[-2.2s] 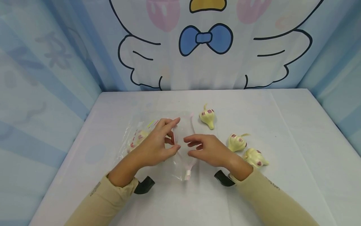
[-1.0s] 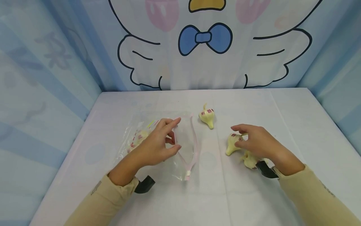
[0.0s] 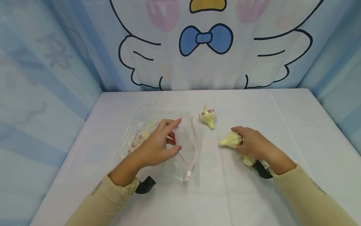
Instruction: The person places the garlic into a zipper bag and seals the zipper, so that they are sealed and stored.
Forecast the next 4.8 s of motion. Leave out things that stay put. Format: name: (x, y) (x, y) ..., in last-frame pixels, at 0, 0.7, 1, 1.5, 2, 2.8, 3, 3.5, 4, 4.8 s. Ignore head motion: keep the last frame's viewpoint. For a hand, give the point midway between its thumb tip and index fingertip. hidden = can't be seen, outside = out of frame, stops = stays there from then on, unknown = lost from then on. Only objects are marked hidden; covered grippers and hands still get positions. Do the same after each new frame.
pale garlic bulb with purple spots: (233, 140) (233, 136) (233, 135) (228, 132) (221, 132) (216, 133) (214, 134) (206, 137) (193, 145) (175, 153)
right hand: (234, 138) (231, 135) (230, 135) (225, 130) (222, 132) (219, 135) (217, 136) (217, 136) (205, 146) (187, 150)

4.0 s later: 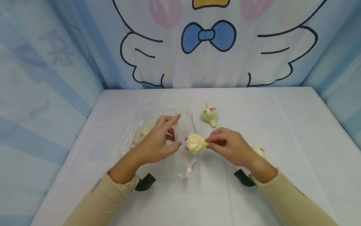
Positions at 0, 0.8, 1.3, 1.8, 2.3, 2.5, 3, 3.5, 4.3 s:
pale garlic bulb with purple spots: (195, 143) (177, 151) (173, 151) (171, 146) hidden hidden hidden hidden hidden
right hand: (207, 145) (189, 149) (186, 149) (185, 145) (183, 148) (182, 148) (181, 148) (183, 146) (212, 138)

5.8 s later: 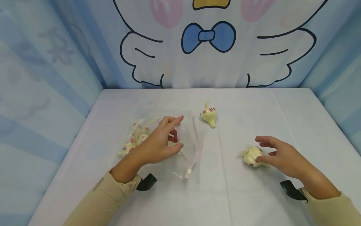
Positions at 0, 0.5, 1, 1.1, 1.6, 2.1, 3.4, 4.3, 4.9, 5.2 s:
pale garlic bulb with purple spots: (254, 157) (254, 155) (252, 154) (252, 154) (248, 153) (241, 145) (193, 139) (177, 140) hidden hidden
right hand: (254, 147) (252, 152) (251, 153) (251, 153) (252, 153) (249, 148) (206, 141) (187, 141) (184, 141) (181, 140)

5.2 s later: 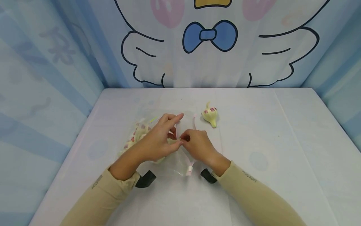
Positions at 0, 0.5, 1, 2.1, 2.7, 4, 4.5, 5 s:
pale garlic bulb with purple spots: (210, 115) (210, 115) (210, 115) (210, 115) (210, 115) (211, 115) (212, 116) (213, 122)
right hand: (182, 140) (180, 143) (181, 142) (204, 129) (213, 119) (217, 115) (220, 117) (222, 125)

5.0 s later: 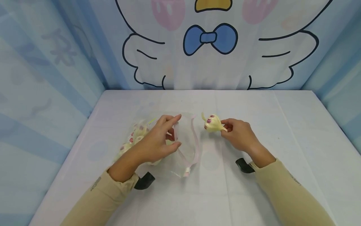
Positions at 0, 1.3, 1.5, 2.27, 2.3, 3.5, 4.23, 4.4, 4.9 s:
pale garlic bulb with purple spots: (213, 124) (201, 146) (197, 148) (188, 150) (187, 151) (174, 151) hidden hidden hidden
right hand: (222, 127) (215, 149) (211, 150) (200, 149) (200, 149) (186, 148) (181, 149) stops

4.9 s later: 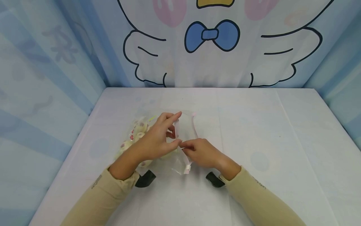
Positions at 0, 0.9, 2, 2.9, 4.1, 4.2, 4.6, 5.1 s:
clear zipper bag with pink seal: (160, 137) (160, 137) (162, 141) (167, 132) (171, 124) (171, 124) (171, 123) (169, 121)
pale garlic bulb with purple spots: hidden hidden hidden (169, 139) (174, 130) (174, 129) (172, 129) (171, 126)
left hand: (182, 127) (183, 127) (187, 150) (183, 165) (175, 162) (175, 161) (174, 159) (174, 155)
right hand: (182, 147) (196, 119) (199, 116) (208, 112) (213, 111) (213, 111) (214, 110) (178, 153)

